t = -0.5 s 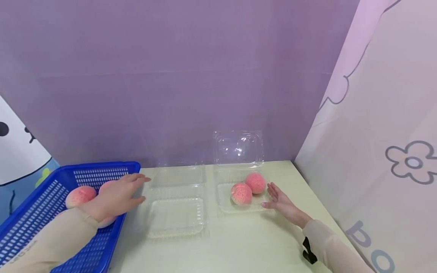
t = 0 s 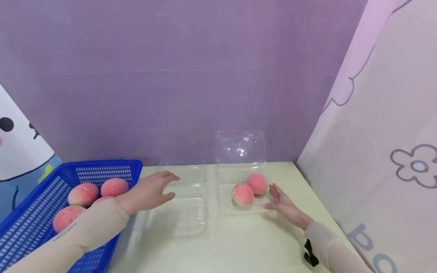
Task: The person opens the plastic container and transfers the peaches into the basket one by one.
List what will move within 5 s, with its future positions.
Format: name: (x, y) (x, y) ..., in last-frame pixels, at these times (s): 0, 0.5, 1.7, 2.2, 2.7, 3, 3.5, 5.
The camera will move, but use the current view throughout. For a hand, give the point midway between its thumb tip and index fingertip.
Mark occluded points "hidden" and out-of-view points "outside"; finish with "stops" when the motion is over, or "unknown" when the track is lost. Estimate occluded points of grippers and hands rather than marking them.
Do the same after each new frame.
pink and yellow peach: (243, 195) (243, 195) (244, 196) (244, 195) (242, 194) (241, 194) (241, 193) (233, 181)
left hand: (176, 187) (204, 186) (244, 190) (249, 192) (249, 193) (251, 191) (249, 194) (237, 183)

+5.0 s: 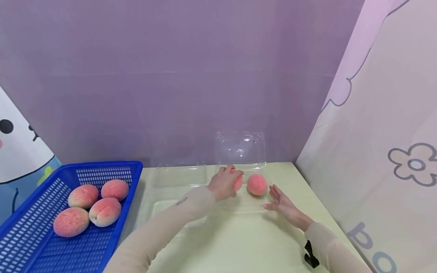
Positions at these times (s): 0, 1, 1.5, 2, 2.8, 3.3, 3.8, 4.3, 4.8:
pink and yellow peach: (234, 181) (212, 178) (192, 184) (161, 185) (110, 184) (96, 202) (78, 225) (67, 239) (60, 243)
left hand: (238, 184) (217, 183) (197, 189) (166, 190) (116, 188) (102, 205) (85, 230) (75, 246) (66, 251)

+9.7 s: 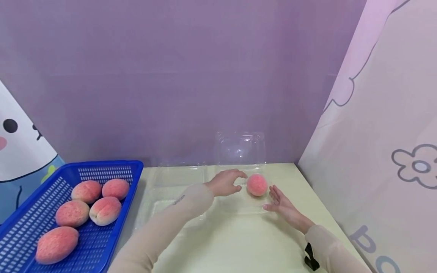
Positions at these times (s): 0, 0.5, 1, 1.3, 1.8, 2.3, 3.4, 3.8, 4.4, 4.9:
round pink peach: (257, 185) (257, 185) (258, 186) (258, 188) (256, 192) (255, 193) (252, 184) (244, 183) (238, 187) (228, 186)
left hand: (244, 183) (257, 181) (263, 187) (262, 188) (260, 195) (260, 195) (254, 186) (247, 187) (241, 190) (230, 189)

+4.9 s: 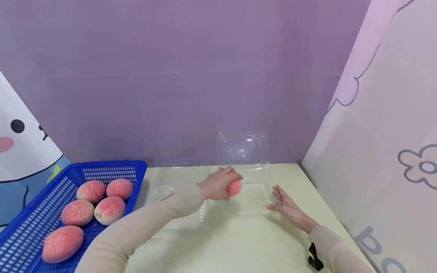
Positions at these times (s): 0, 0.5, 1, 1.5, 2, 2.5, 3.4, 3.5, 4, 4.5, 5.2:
round pink peach: (231, 186) (220, 184) (206, 183) (191, 185) (159, 186) (116, 196) (97, 232) (97, 234) (100, 237) (101, 239) hidden
left hand: (234, 190) (222, 187) (208, 186) (194, 189) (163, 189) (125, 199) (105, 230) (105, 232) (108, 237) (110, 240) unknown

